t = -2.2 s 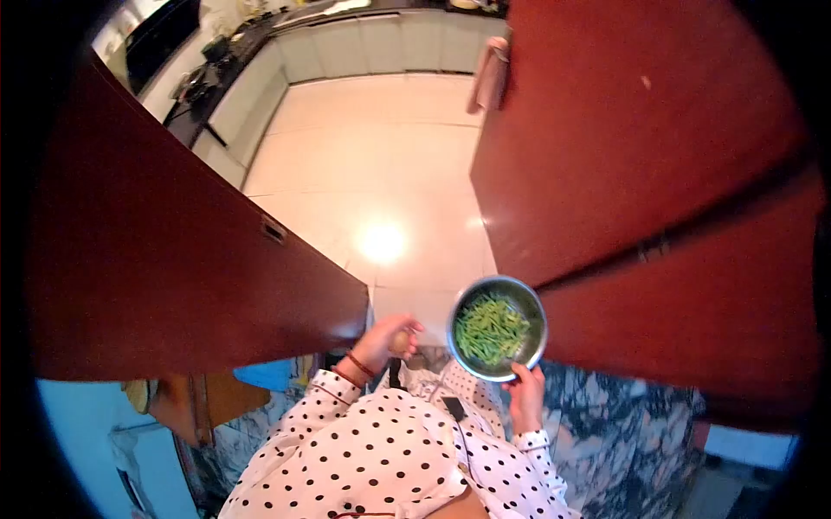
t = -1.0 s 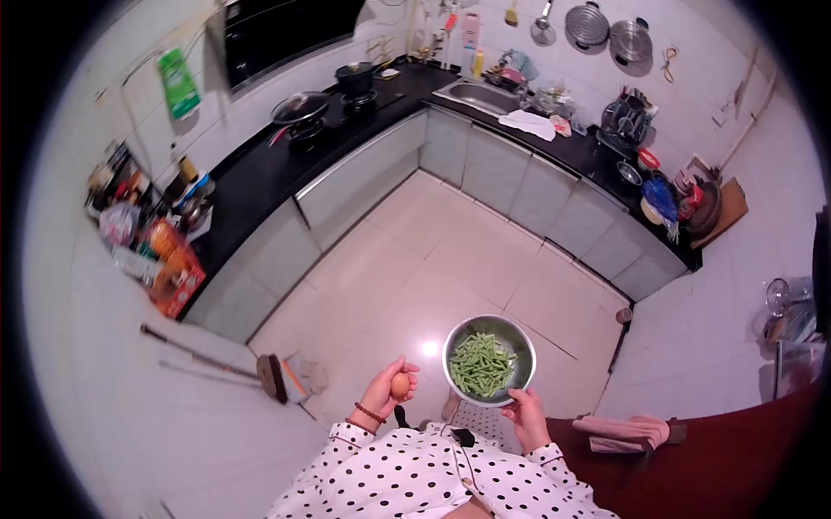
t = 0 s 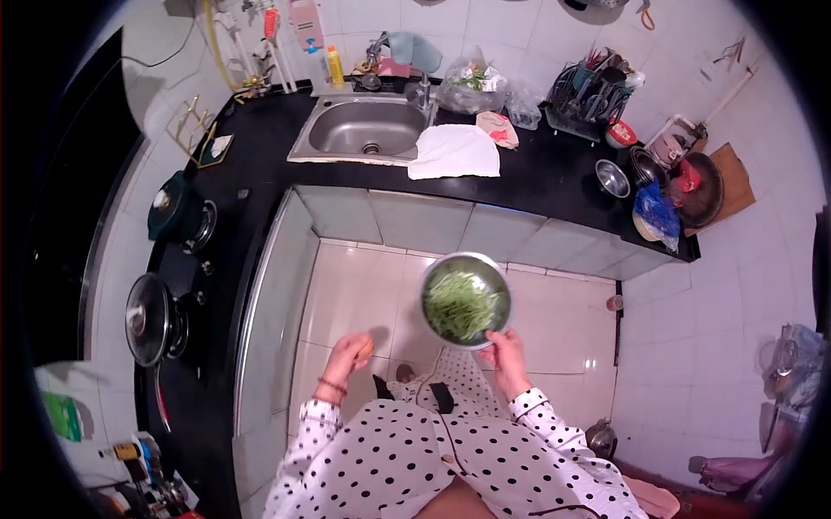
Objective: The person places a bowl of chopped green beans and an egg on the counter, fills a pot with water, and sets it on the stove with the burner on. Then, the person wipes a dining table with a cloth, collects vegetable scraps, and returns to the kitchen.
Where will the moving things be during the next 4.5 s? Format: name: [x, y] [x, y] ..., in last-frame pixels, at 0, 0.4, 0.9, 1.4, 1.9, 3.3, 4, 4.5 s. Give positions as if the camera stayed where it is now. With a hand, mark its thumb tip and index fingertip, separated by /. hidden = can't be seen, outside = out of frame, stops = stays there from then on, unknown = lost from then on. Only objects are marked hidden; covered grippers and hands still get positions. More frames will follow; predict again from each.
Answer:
steel bowl of green beans: [465, 301] [481, 198] [485, 166] [493, 163] stops
brown egg: [366, 346] [404, 211] [441, 178] [459, 180] stops
pale grey cabinet door: [422, 223] [422, 223] [416, 235] [410, 249] [390, 240] [459, 261] [382, 202] [382, 202]
steel saucepan with wire handle: hidden hidden hidden hidden hidden hidden [333, 265] [327, 226]
steel saucepan lid: hidden hidden hidden hidden hidden hidden [336, 253] [310, 194]
left hand: [363, 339]/[366, 338] [413, 190]/[409, 181] [444, 151]/[441, 139] [381, 201]/[382, 192] [351, 260]/[350, 254] [410, 243]/[405, 239] [297, 282]/[290, 277] [279, 247]/[272, 242]
right hand: [490, 333]/[493, 329] [490, 196]/[492, 197] [491, 160]/[488, 162] [438, 214]/[432, 207] [418, 221]/[412, 220] [456, 280]/[459, 283] [343, 233]/[347, 221] [317, 197]/[317, 189]

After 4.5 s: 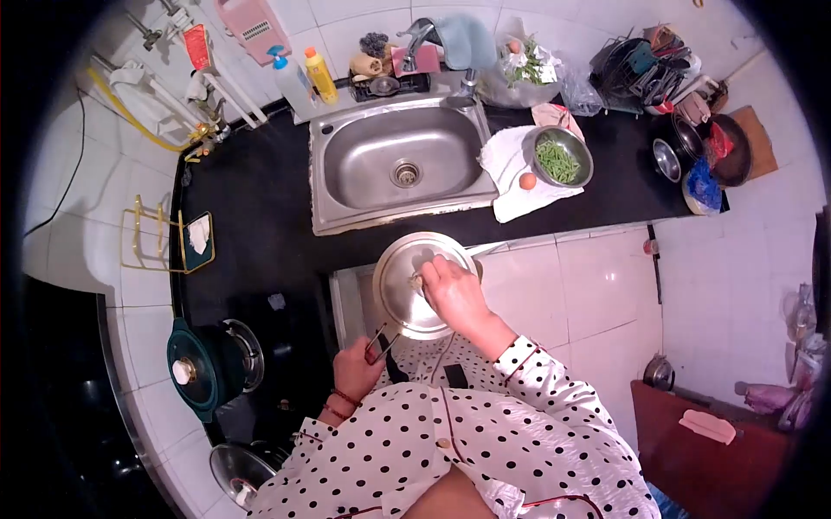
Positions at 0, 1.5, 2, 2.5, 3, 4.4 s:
steel saucepan with wire handle: [419, 293] [374, 160] [375, 159] [399, 159] stops
steel saucepan lid: [422, 283] [463, 158] [462, 170] [414, 231] [295, 264] [278, 232]
dark teal lidded pot: [204, 368] [204, 368] [204, 368] [204, 368] [204, 368] [221, 257]
left hand: [382, 356]/[370, 354] [356, 205]/[346, 205] [354, 204]/[344, 198] [363, 270]/[362, 280] [275, 427]/[279, 428] [166, 304]/[173, 302]
right hand: [434, 284]/[432, 273] [484, 153]/[477, 154] [490, 161]/[484, 163] [447, 179]/[442, 180] [304, 247]/[300, 252] [210, 193]/[212, 201]

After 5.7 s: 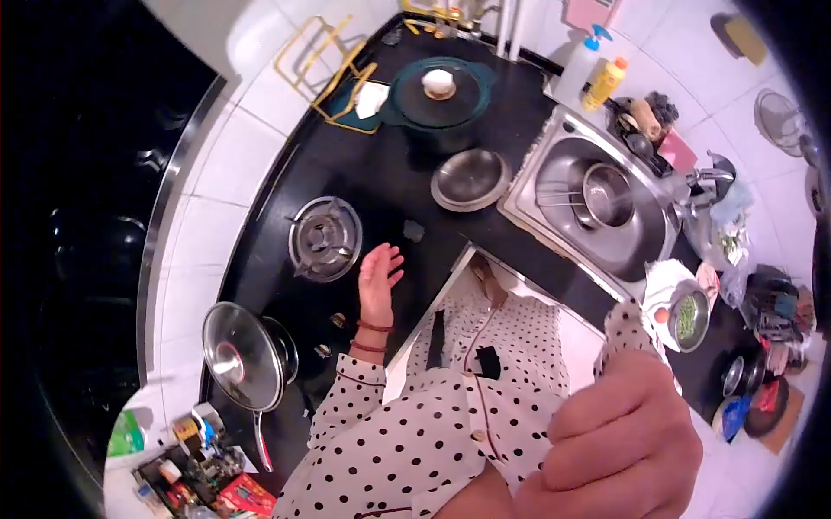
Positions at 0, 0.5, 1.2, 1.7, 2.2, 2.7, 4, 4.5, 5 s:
steel saucepan with wire handle: [605, 196] [605, 196] [605, 196] [605, 196] [605, 196] [605, 196] [611, 173] stops
left hand: [382, 253]/[387, 243] [421, 279]/[425, 270] [529, 257]/[528, 251] [530, 264]/[531, 261] [581, 255]/[581, 257] [606, 230]/[604, 225] [582, 183]/[578, 173] [596, 197]/[584, 194] [599, 202]/[588, 199]
right hand: outside/[511, 517] [605, 456]/[629, 499] [747, 453]/[759, 441] [728, 454]/[757, 447] [785, 391]/[789, 383] [792, 340]/[796, 335] [800, 283]/[804, 270] unknown

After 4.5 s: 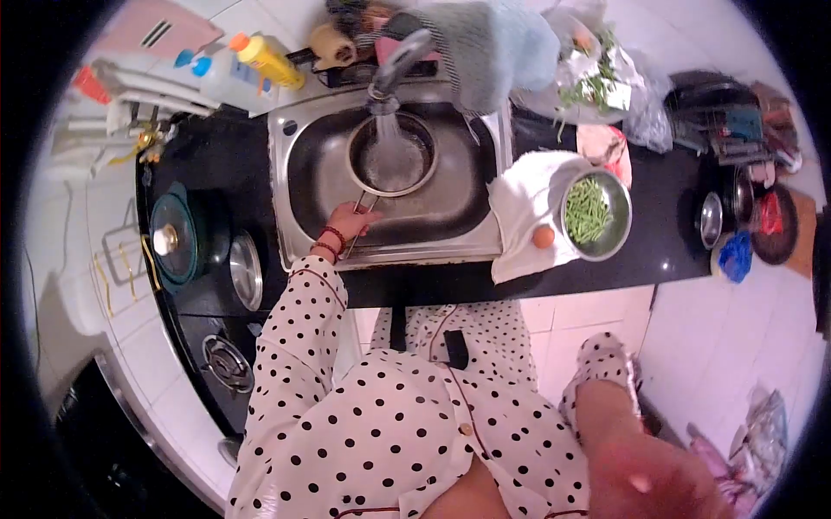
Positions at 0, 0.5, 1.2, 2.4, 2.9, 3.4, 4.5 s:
steel saucepan with wire handle: [392, 154] [390, 161] [385, 172] [384, 164] [386, 166] [381, 176] [372, 183]
chrome faucet handle: [470, 122] [470, 122] [471, 135] [490, 131] [490, 131] [485, 138] [480, 143]
left hand: [379, 215]/[368, 218] [379, 226]/[366, 232] [384, 258]/[371, 268] [402, 255]/[387, 268] [404, 258]/[388, 270] [400, 266]/[386, 278] [388, 279]/[377, 286]

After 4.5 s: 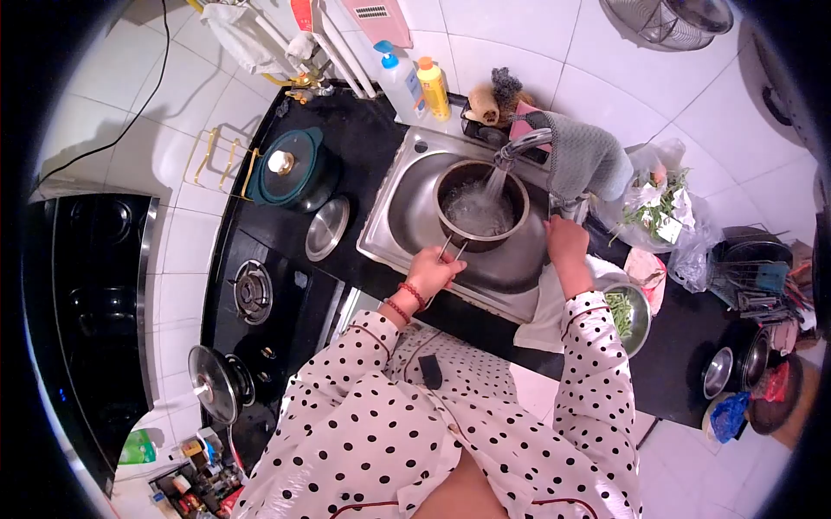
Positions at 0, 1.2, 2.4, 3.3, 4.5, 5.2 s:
steel saucepan with wire handle: [482, 202] [481, 202] [342, 271] [242, 323] [250, 323] [254, 321]
steel saucepan lid: [327, 228] [327, 228] [327, 228] [327, 228] [240, 287] [247, 323]
chrome faucet handle: [561, 210] [560, 208] [576, 188] stops
stove control knob: [267, 353] [267, 353] [267, 353] [267, 353] [267, 353] [297, 385]
left hand: [464, 263]/[453, 266] [460, 268]/[447, 270] [327, 360]/[321, 363] [257, 370]/[256, 376] [265, 353]/[265, 360] [280, 392]/[290, 400]
right hand: [547, 222]/[555, 226] [540, 232]/[561, 231] [448, 315]/[452, 324] [382, 266]/[385, 266] [228, 332]/[220, 332] [246, 362]/[240, 356]

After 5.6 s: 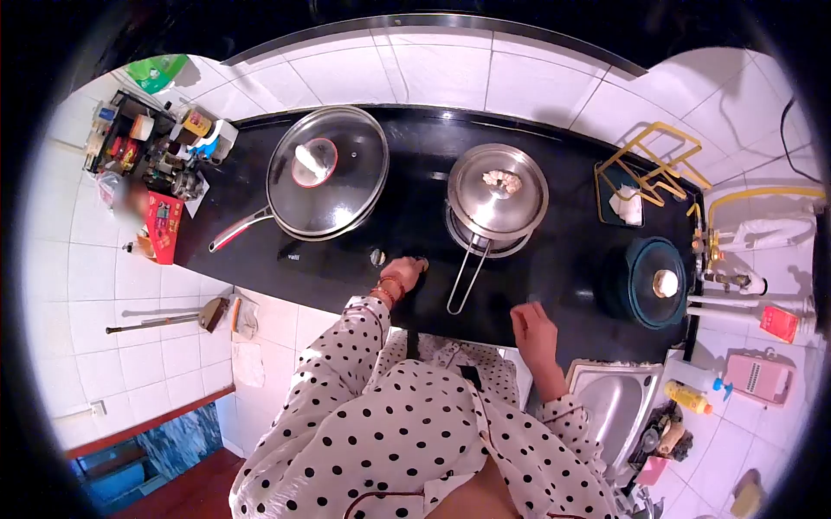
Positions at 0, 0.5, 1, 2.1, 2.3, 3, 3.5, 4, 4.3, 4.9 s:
stove control knob: [419, 263] [419, 256] [439, 243] stops
left hand: [417, 265]/[419, 264] [426, 266]/[426, 267] [169, 78]/[121, 61] unknown
right hand: [515, 315]/[519, 314] [493, 336]/[496, 335] [431, 349]/[435, 349] [444, 351]/[446, 353] [450, 357]/[455, 357] [541, 496]/[538, 490] [551, 516]/[551, 512] outside unknown

